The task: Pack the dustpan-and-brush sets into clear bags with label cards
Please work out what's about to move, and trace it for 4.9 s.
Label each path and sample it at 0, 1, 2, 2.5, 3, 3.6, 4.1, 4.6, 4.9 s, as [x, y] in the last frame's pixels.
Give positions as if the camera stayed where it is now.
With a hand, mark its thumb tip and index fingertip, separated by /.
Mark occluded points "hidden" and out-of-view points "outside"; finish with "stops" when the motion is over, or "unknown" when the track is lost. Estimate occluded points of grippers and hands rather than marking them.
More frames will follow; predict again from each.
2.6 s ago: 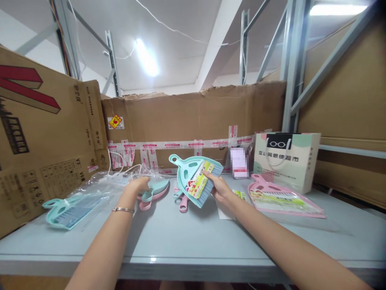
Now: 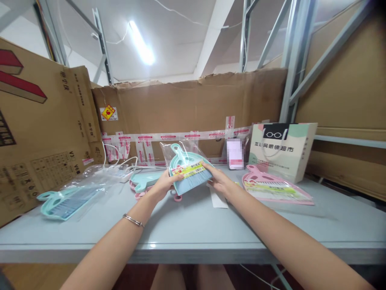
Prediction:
teal dustpan-and-brush set: [189, 171] [185, 168] [190, 159] [182, 156] [187, 158] [189, 159] [269, 169] [271, 186] [268, 187]
label card: [191, 171] [186, 167] [190, 161] [184, 159] [186, 165] [189, 167] [270, 173] [274, 190] [271, 191]
clear plastic bag: [181, 160] [181, 164] [189, 158] [181, 155] [186, 157] [188, 158] [269, 169] [272, 188] [270, 188]
teal hand brush: [174, 192] [174, 192] [174, 192] [174, 192] [174, 192] [174, 192] [174, 192] [186, 176] [185, 178]
left hand: [185, 176]/[183, 171] [178, 168]/[181, 168] [173, 162]/[170, 156] [173, 162]/[173, 167] [176, 171]/[172, 162] [180, 174]/[174, 167] [176, 163]/[175, 164] [181, 186]/[181, 186] [174, 184]/[176, 184]
right hand: [201, 163]/[201, 165] [199, 169]/[201, 165] [204, 166]/[207, 163] [199, 161]/[199, 154] [197, 169]/[199, 164] [201, 159]/[203, 159] [283, 165]/[289, 165] [287, 179]/[297, 182] [280, 172]/[286, 167]

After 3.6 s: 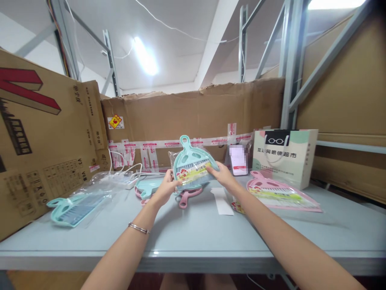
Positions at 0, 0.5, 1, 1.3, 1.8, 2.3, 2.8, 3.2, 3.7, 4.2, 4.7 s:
teal dustpan-and-brush set: [193, 166] [271, 176] [275, 193] [272, 193] [279, 192] stops
label card: [194, 174] [273, 180] [278, 196] [275, 197] [282, 195] stops
clear plastic bag: [192, 165] [271, 176] [277, 194] [274, 195] [286, 198] stops
teal hand brush: [188, 188] [188, 188] [190, 183] [189, 184] [204, 195] [204, 185] [208, 179] [198, 193] [194, 193] [191, 192] [196, 196]
teal dustpan: [148, 186] [148, 186] [148, 186] [148, 186] [148, 186] [155, 184] [164, 170] [186, 190] [188, 192] [190, 193] [196, 198]
left hand: [184, 181]/[178, 173] [180, 170]/[179, 170] [185, 193]/[184, 193] [178, 190]/[180, 190] [180, 178]/[187, 181] [164, 186]/[153, 193] [159, 180]/[163, 182] [172, 177]/[177, 182] [181, 176]/[185, 172] [184, 179]/[187, 176] [189, 181]/[194, 177]
right hand: [204, 166]/[206, 165] [286, 172]/[292, 172] [291, 186]/[301, 188] [283, 179]/[289, 174] [196, 178]/[194, 168] [203, 171]/[205, 174] [209, 165]/[207, 166] [201, 178]/[204, 182] [193, 176]/[193, 176] [193, 174]/[193, 171] [194, 173]/[190, 174]

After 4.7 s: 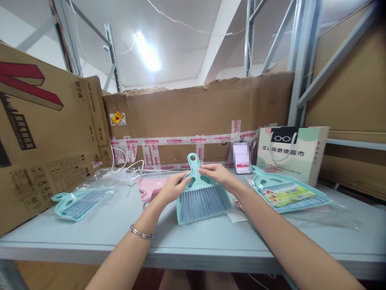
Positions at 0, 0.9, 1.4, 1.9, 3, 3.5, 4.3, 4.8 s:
teal hand brush: [200, 193] [196, 191] [186, 182] [184, 182] [183, 172] [189, 169] [194, 167] [190, 170]
teal dustpan: [200, 195] [196, 193] [187, 185] [185, 184] [183, 174] [189, 170] [194, 169] [191, 172]
label card: [236, 214] [236, 214] [223, 206] [219, 202] [188, 173] [196, 171] [202, 170] [203, 171]
clear plastic bag: [107, 180] [107, 180] [107, 180] [107, 180] [107, 180] [107, 180] [100, 182] [148, 165]
left hand: [192, 178]/[197, 174] [187, 176]/[190, 175] [175, 168]/[178, 169] [176, 167]/[177, 168] [181, 173]/[178, 165] [183, 171]/[181, 164] [115, 186]/[111, 184] [145, 156]/[147, 157]
right hand: [197, 170]/[193, 171] [215, 174]/[214, 176] [222, 198]/[221, 188] [217, 199]/[219, 191] [187, 186]/[182, 169] [194, 170]/[193, 169] [200, 169]/[201, 166] [199, 170]/[199, 166]

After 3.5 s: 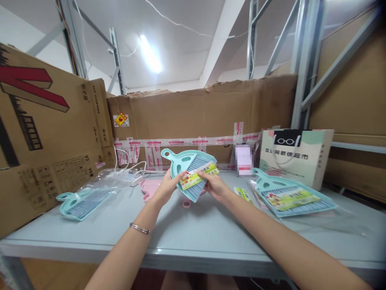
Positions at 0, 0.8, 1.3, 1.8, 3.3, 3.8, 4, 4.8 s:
teal hand brush: [191, 172] [196, 170] [193, 173] [206, 164] [196, 179] [191, 175] [195, 170] [190, 174]
teal dustpan: [191, 173] [196, 172] [193, 175] [206, 165] [196, 181] [191, 177] [195, 171] [190, 176]
label card: [198, 175] [207, 173] [210, 173] [222, 166] [207, 181] [204, 179] [205, 174] [199, 176]
clear plastic bag: [109, 180] [104, 183] [152, 167] [178, 186] [174, 166] [183, 165] [187, 163] [189, 169]
left hand: [186, 173]/[183, 167] [118, 187]/[114, 185] [148, 158]/[149, 159] [168, 187]/[171, 190] [169, 175]/[171, 173] [186, 185]/[190, 183] [177, 174]/[173, 164] [181, 178]/[182, 180]
right hand: [197, 173]/[196, 171] [202, 171]/[203, 168] [201, 173]/[201, 168] [211, 164]/[213, 160] [202, 177]/[201, 171] [196, 176]/[196, 173] [200, 171]/[201, 167] [200, 169]/[202, 176]

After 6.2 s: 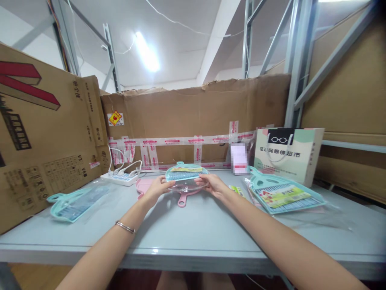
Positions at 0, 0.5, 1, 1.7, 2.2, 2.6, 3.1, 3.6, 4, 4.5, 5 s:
teal hand brush: [185, 173] [185, 165] [182, 165] [186, 163] [190, 165] [226, 170] [269, 176] [274, 178] stops
teal dustpan: [185, 175] [185, 166] [182, 167] [186, 165] [190, 167] [226, 172] [269, 178] [274, 181] stops
label card: [187, 170] [187, 162] [183, 164] [188, 165] [193, 165] [227, 170] [269, 176] [274, 177] stops
clear plastic bag: [185, 177] [185, 169] [181, 169] [185, 167] [190, 169] [226, 173] [271, 178] [277, 182] stops
pink dustpan: [145, 186] [145, 186] [145, 186] [145, 186] [145, 186] [145, 186] [145, 186] [151, 185] [195, 191] [182, 182] [165, 163]
left hand: [177, 181]/[173, 179] [167, 176]/[166, 161] [170, 173]/[168, 172] [166, 177]/[160, 165] [168, 178]/[159, 166] [164, 175]/[157, 163] [156, 174]/[155, 165] [157, 188]/[161, 187] [177, 184]/[179, 191] [171, 170]/[174, 165] [153, 163]/[154, 161]
right hand: [198, 175]/[198, 178] [202, 170]/[202, 172] [189, 190]/[195, 158] [200, 174]/[200, 165] [208, 169]/[209, 165] unknown

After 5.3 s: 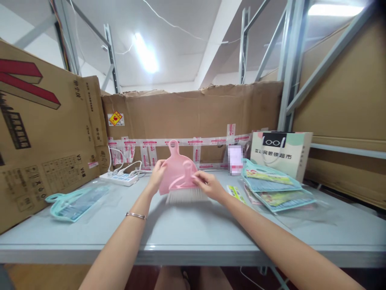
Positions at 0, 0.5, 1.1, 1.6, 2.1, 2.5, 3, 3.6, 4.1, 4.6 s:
pink dustpan: [177, 171] [193, 185] [202, 193] [202, 195] [196, 199] [195, 200] [197, 197] [185, 184] stops
pink hand brush: [186, 184] [193, 186] [202, 193] [201, 194] [194, 198] [194, 199] [197, 196] [184, 183] stops
label card: [235, 193] [235, 193] [235, 193] [235, 193] [235, 193] [235, 193] [235, 198] [235, 200] [231, 199] [217, 188]
left hand: [168, 165]/[168, 163] [191, 177]/[191, 170] [195, 179]/[196, 183] [195, 179]/[196, 184] [193, 172]/[192, 173] [193, 173]/[192, 173] [196, 184]/[196, 180] [184, 175]/[180, 175] [184, 176]/[182, 176] [183, 172]/[183, 175]
right hand: [193, 183]/[191, 184] [199, 171]/[202, 171] [199, 169]/[197, 174] [197, 169]/[199, 177] [191, 172]/[198, 181] [189, 172]/[200, 181] [194, 170]/[195, 177] [229, 197]/[230, 188] [224, 196]/[220, 183] [212, 182]/[217, 178]

